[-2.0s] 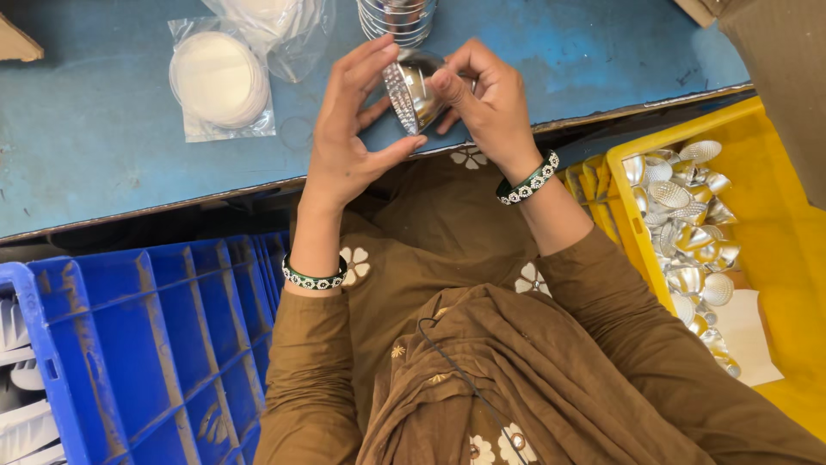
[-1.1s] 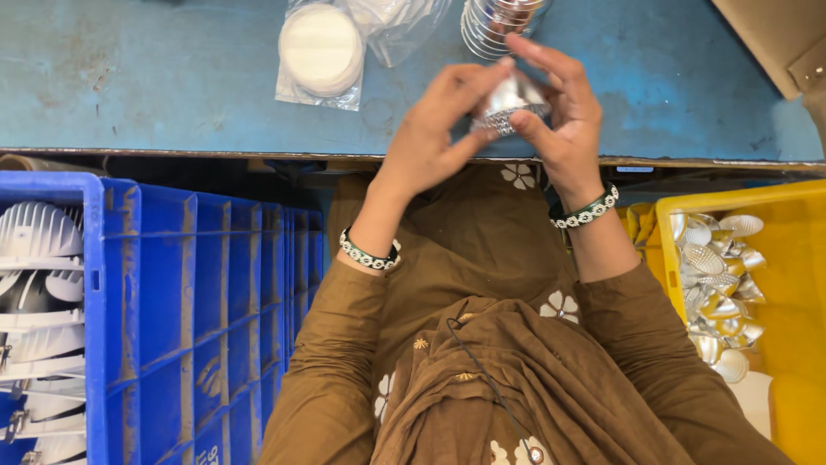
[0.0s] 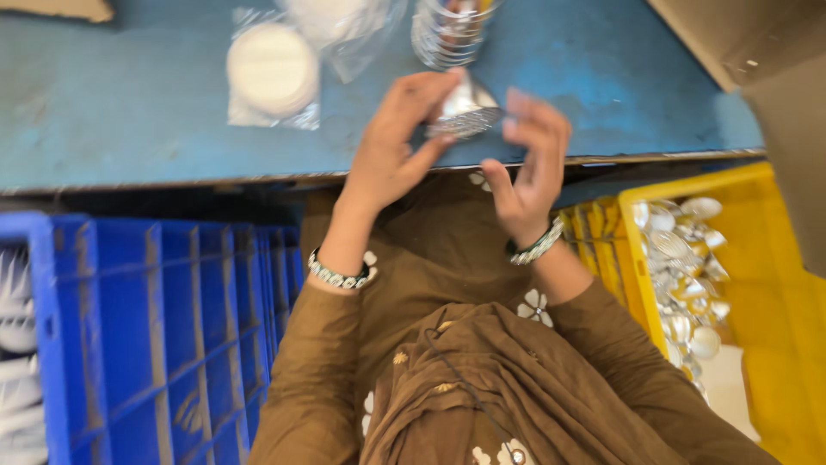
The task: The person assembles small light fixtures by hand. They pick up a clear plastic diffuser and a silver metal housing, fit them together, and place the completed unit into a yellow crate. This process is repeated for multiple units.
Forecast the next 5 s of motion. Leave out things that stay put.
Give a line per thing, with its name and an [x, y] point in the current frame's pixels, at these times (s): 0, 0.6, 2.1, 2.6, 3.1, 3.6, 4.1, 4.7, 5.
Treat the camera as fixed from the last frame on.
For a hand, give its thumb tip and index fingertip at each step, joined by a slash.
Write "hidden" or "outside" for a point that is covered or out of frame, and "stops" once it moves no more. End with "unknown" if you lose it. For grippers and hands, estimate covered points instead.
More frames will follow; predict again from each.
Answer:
silver reflector cup with clear cover: [465, 108] [470, 83] [464, 101] [461, 101] stops
left hand: [450, 139]/[456, 73] [459, 110]/[454, 49] [456, 125]/[447, 65] [453, 124]/[442, 63] [454, 126]/[444, 65] [447, 122]/[441, 61] [443, 127]/[436, 66] stops
right hand: [491, 164]/[512, 139] [546, 157]/[552, 149] [502, 183]/[506, 174] [508, 192]/[504, 189] [516, 186]/[529, 171] [532, 154]/[545, 136] [531, 162]/[543, 145] [524, 164]/[534, 147] [523, 165]/[533, 149]

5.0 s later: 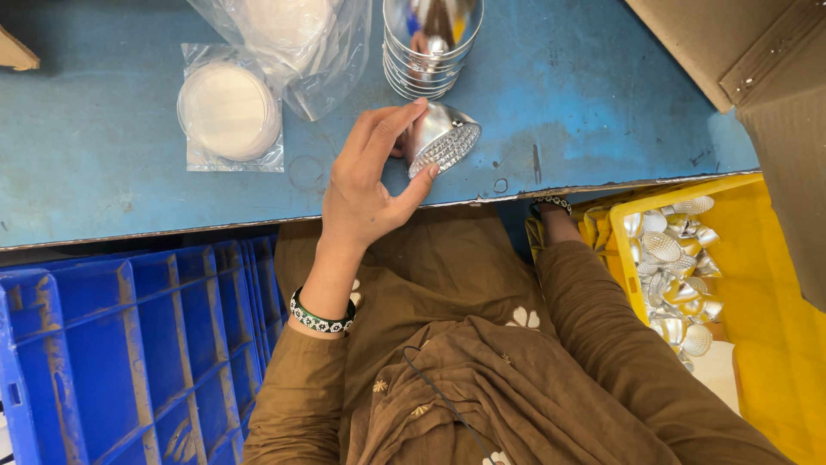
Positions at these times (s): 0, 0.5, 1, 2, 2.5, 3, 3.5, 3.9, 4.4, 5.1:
left hand: [434, 165]/[421, 100] [433, 169]/[405, 99] [432, 164]/[413, 100] [430, 172]/[410, 111] [428, 170]/[408, 110] [431, 163]/[413, 103] [432, 163]/[414, 102] [428, 161]/[409, 101] [428, 169]/[409, 110] [424, 174]/[399, 116]
right hand: [515, 156]/[525, 138] [488, 178]/[488, 164] [536, 145]/[548, 126] [481, 198]/[501, 181] [515, 168]/[528, 151] [523, 157]/[533, 149] [527, 146]/[536, 135] [515, 151]/[523, 140] [510, 166]/[514, 162] [465, 183]/[476, 173]

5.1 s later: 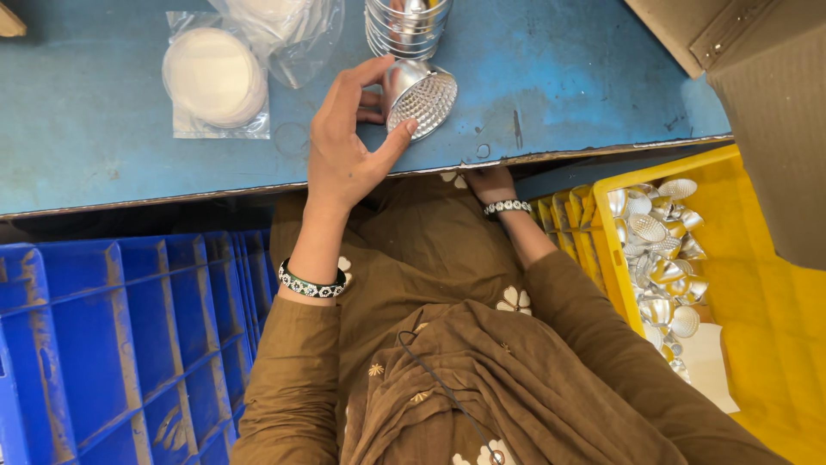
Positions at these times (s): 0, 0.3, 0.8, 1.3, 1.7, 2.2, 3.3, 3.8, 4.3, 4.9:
silver reflector cup with clear cover: [421, 98] [405, 100] [396, 132] [410, 129] [414, 127] [509, 227] hidden hidden hidden hidden
silver reflector cup: outside outside outside outside outside outside outside outside outside [463, 106]
left hand: [411, 124]/[385, 63] [394, 121]/[366, 65] [401, 138]/[384, 96] [405, 129]/[385, 90] [407, 109]/[396, 84] [380, 81]/[380, 62] [359, 104]/[362, 89] [258, 120]/[186, 42] [239, 105]/[162, 30] [335, 163]/[330, 74]
right hand: [457, 167]/[467, 159] [450, 245]/[440, 233] [398, 131]/[398, 92] [419, 116]/[415, 95] [424, 109]/[420, 84] [523, 213]/[509, 196] [551, 214]/[547, 209] [424, 79]/[427, 61] outside [522, 110]/[496, 124]

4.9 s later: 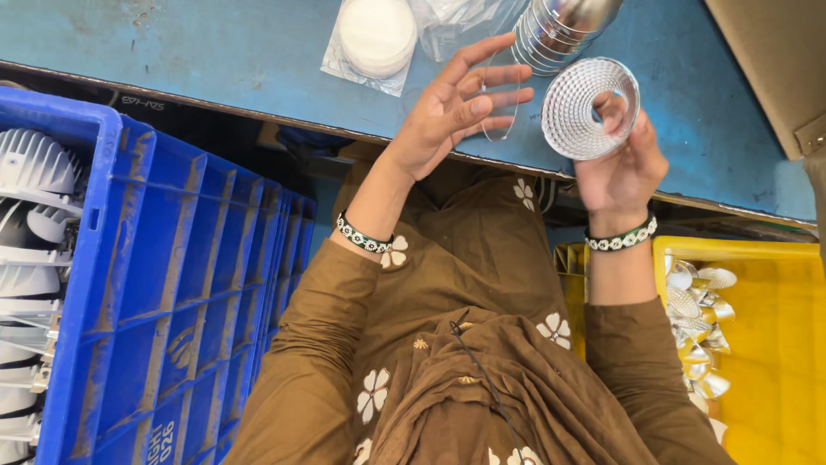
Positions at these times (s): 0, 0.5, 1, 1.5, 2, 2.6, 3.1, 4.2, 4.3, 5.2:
silver reflector cup: [590, 108] [588, 114] [558, 109] [544, 117] [545, 122] [542, 123] [540, 127] [569, 138] [567, 138] [527, 109]
clear plastic diffuser disc: [498, 96] [503, 115] [511, 110] [518, 112] [522, 118] [520, 121] [515, 127] [567, 145] [564, 149] [522, 117]
left hand: [488, 107]/[502, 41] [500, 143]/[487, 66] [515, 152]/[511, 76] [512, 157]/[513, 83] [510, 159]/[517, 83] [514, 152]/[512, 98] [509, 154]/[510, 107] [557, 154]/[560, 99] [552, 160]/[561, 102] [526, 114]/[521, 68]
right hand: [647, 123]/[613, 132] [643, 124]/[609, 138] [566, 139]/[578, 138] [541, 160]/[561, 152] [544, 161]/[558, 149] [529, 155]/[552, 129] [539, 156]/[559, 140] [575, 140]/[592, 102] [570, 144]/[585, 114] [559, 124]/[566, 117]

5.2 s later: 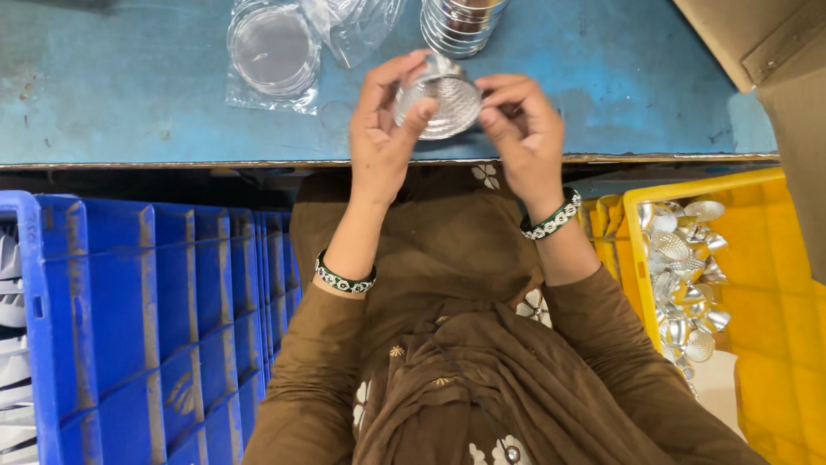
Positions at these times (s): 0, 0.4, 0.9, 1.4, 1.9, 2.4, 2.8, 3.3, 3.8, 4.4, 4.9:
silver reflector cup: [439, 99] [456, 125] [460, 119] [544, 77] [584, 150] [685, 304] hidden hidden hidden hidden hidden
clear plastic diffuser disc: [439, 107] [457, 133] [462, 127] [556, 40] [607, 150] hidden hidden hidden hidden hidden hidden
clear plastic diffuser disc: hidden hidden hidden hidden hidden hidden hidden hidden hidden [387, 69] [398, 105]
left hand: [439, 106]/[422, 58] [463, 129]/[461, 90] [461, 125]/[453, 83] [447, 111]/[455, 79] [457, 113]/[464, 86] [450, 111]/[456, 76] [288, 76]/[219, 13] [292, 84]/[234, 8] [287, 84]/[240, 15] [406, 100]/[377, 29] [421, 145]/[398, 60]
right hand: [480, 106]/[487, 95] [468, 125]/[477, 89] [479, 119]/[486, 84] [571, 69]/[547, 42] [623, 137]/[591, 119] [698, 286]/[692, 288] [708, 240]/[706, 235] [646, 219]/[644, 220] [634, 207]/[632, 204] [490, 23]/outside outside

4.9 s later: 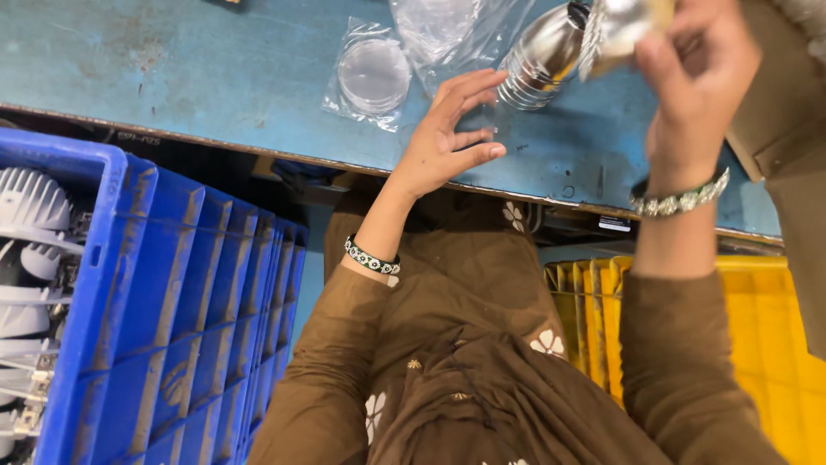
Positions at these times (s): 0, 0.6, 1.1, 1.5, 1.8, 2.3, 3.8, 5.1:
silver reflector cup: [622, 28] [529, 114] [528, 118] [529, 118] [530, 122] [512, 136] [491, 128] [491, 137]
clear plastic diffuser disc: [490, 116] [507, 112] [507, 117] [508, 118] [510, 121] [516, 135] [492, 134] [491, 140]
left hand: [502, 154]/[501, 79] [505, 158]/[498, 89] [512, 161]/[507, 93] [514, 163]/[508, 94] [517, 165]/[514, 95] [520, 168]/[541, 111] [504, 129]/[506, 95] [495, 124]/[497, 102]
right hand: [643, 50]/[654, 49] [543, 138]/[552, 135] [538, 135]/[550, 134] [538, 136]/[550, 138] [541, 140]/[564, 121] [516, 151]/[538, 100] [521, 141]/[534, 130] [505, 140]/[521, 127]

